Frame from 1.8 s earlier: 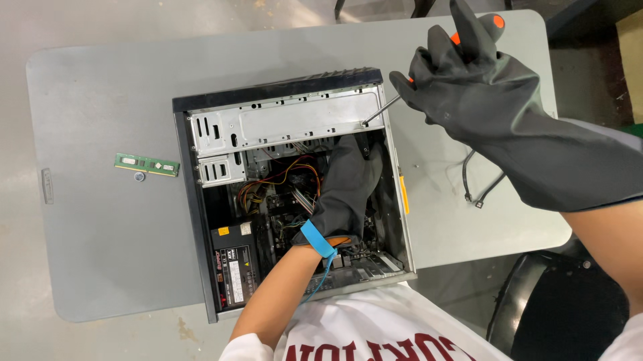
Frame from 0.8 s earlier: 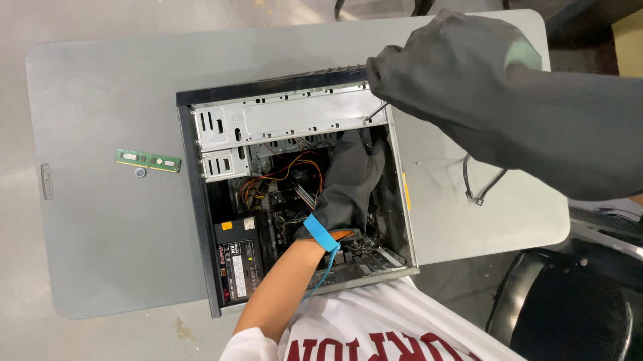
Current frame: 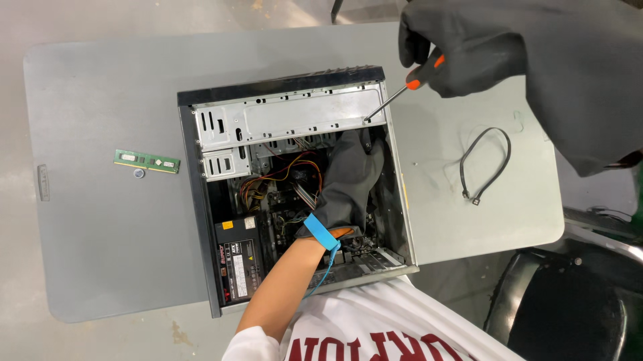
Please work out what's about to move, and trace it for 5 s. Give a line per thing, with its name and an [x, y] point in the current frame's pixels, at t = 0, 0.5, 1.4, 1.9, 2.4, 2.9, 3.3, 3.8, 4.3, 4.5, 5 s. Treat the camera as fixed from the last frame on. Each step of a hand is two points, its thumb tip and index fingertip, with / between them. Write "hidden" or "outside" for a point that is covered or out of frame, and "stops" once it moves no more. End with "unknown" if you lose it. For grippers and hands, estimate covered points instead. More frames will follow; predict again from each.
black and orange screwdriver: [414, 84] [409, 87] [400, 93] [398, 97] [397, 94] [400, 99] [405, 94] [402, 96] [402, 92] [405, 94] [401, 99]
small metal screw: [367, 120] [368, 123] [371, 128] stops

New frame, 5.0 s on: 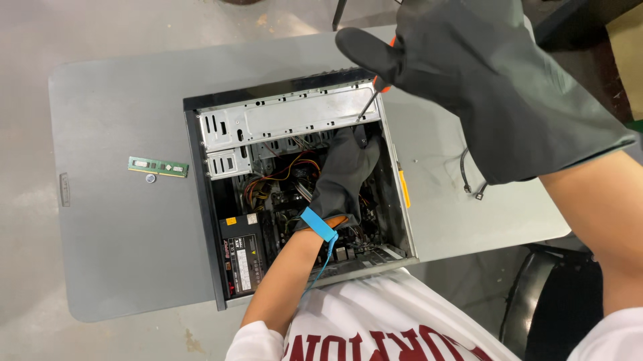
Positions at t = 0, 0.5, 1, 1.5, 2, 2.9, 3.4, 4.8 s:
black and orange screwdriver: [381, 86] [391, 88] [392, 72] [389, 74] [388, 66] [397, 68] [390, 77] [395, 87]
left hand: [377, 140]/[372, 145] [364, 150]/[346, 150] [405, 85]/[393, 83] [401, 87]/[388, 80] [396, 90]/[390, 78] [407, 95]/[407, 77] [410, 91]/[398, 85] [407, 101]/[398, 97]
right hand: [352, 45]/[425, 67] [440, 51]/[404, 58] [401, 63]/[360, 33] [415, 53]/[417, 45] [396, 66]/[400, 36] [395, 70]/[395, 36] [404, 67]/[393, 62] [438, 71]/[432, 62]

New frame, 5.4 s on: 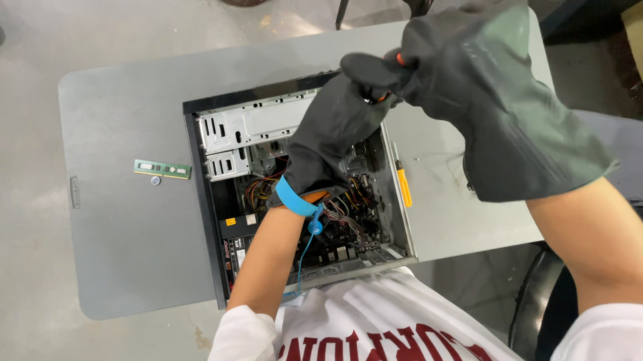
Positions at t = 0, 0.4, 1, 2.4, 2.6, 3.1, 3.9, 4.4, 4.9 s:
black and orange screwdriver: [384, 88] [387, 88] [378, 75] [376, 74] [384, 79] [389, 86] [465, 125] [431, 157] [420, 162]
left hand: [392, 98]/[392, 92] [396, 101]/[387, 96] [394, 91]/[393, 85] [385, 96]/[380, 82] [392, 99]/[388, 93] [389, 105]/[404, 86] [344, 129]/[353, 111] [332, 166]/[346, 150] [333, 174]/[345, 156]
right hand: [386, 76]/[424, 88] [416, 55]/[444, 48] [416, 55]/[383, 12] [383, 37]/[379, 19] [363, 45]/[397, 22] [423, 7]/[424, 55] [450, 130]/[454, 132] [413, 156]/[416, 147] [416, 162]/[419, 160]

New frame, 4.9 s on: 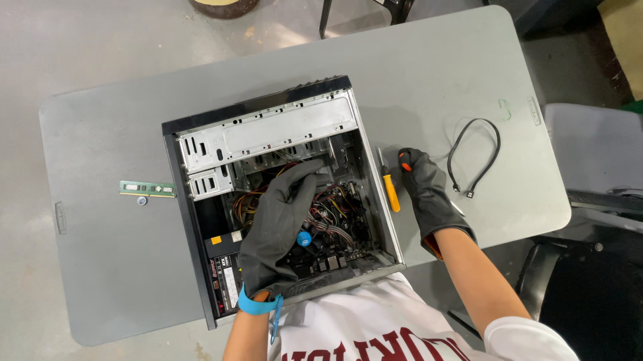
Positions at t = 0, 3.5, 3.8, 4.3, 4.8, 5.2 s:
black and orange screwdriver: [405, 163] [499, 248] [496, 248] [491, 250] [483, 253] [492, 251]
left hand: [311, 184]/[323, 165] [380, 195]/[422, 189] [379, 195]/[420, 189] [380, 192]/[419, 185] stops
right hand: [401, 164]/[404, 162] outside/[366, 25] [370, 14]/[385, 51] unknown

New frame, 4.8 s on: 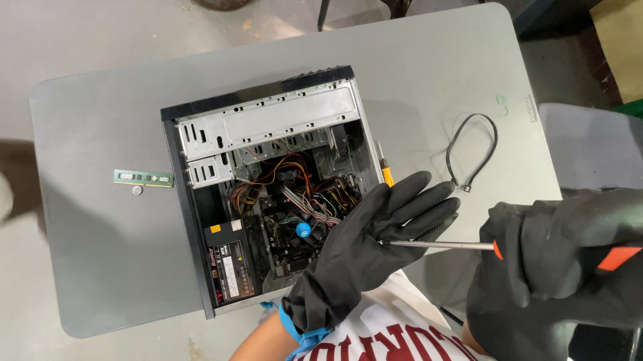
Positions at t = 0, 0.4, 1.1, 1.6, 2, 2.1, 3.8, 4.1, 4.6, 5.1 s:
black and orange screwdriver: [497, 249] [501, 248] [484, 164] [403, 53] [364, 47] [363, 48] [334, 40] [326, 22] [333, 17] [342, 21]
small metal screw: [382, 242] [384, 239] [380, 167] [342, 84] hidden hidden hidden hidden hidden hidden
left hand: [385, 190]/[426, 185] [383, 189]/[421, 183] [343, 207]/[362, 175] [323, 176]/[356, 151] [354, 145]/[337, 156] [347, 152]/[343, 153] [353, 139]/[340, 141] [340, 123]/[324, 145] [347, 37]/[332, 9] [356, 29]/outside
right hand: [592, 256]/[585, 297] outside/[612, 296] [578, 161]/[558, 143] outside/[413, 12] outside/[346, 19] outside/[343, 19] outside/[356, 37] [363, 4]/[366, 5] outside outside

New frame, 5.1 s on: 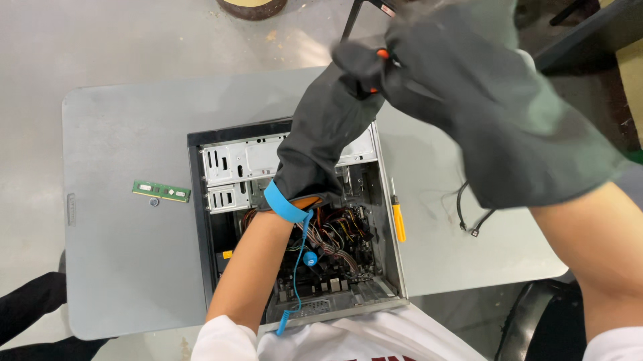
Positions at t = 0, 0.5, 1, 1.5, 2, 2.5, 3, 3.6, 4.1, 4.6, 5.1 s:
left hand: [384, 90]/[383, 57] [373, 95]/[383, 73] [391, 93]/[384, 78] [389, 91]/[384, 77] [394, 89]/[385, 76] [397, 101]/[386, 91] [384, 89]/[379, 87] [383, 102]/[391, 104] [378, 102]/[383, 85] [388, 103]/[393, 89] [385, 100]/[381, 88]
right hand: [379, 61]/[407, 63] [365, 80]/[387, 51] [398, 72]/[378, 74] [364, 63]/[422, 62] [400, 87]/[374, 60] [368, 48]/[418, 64] [381, 73]/[365, 53] [374, 51]/[434, 75] [391, 78]/[392, 76] [391, 88]/[377, 69] [382, 69]/[422, 79]

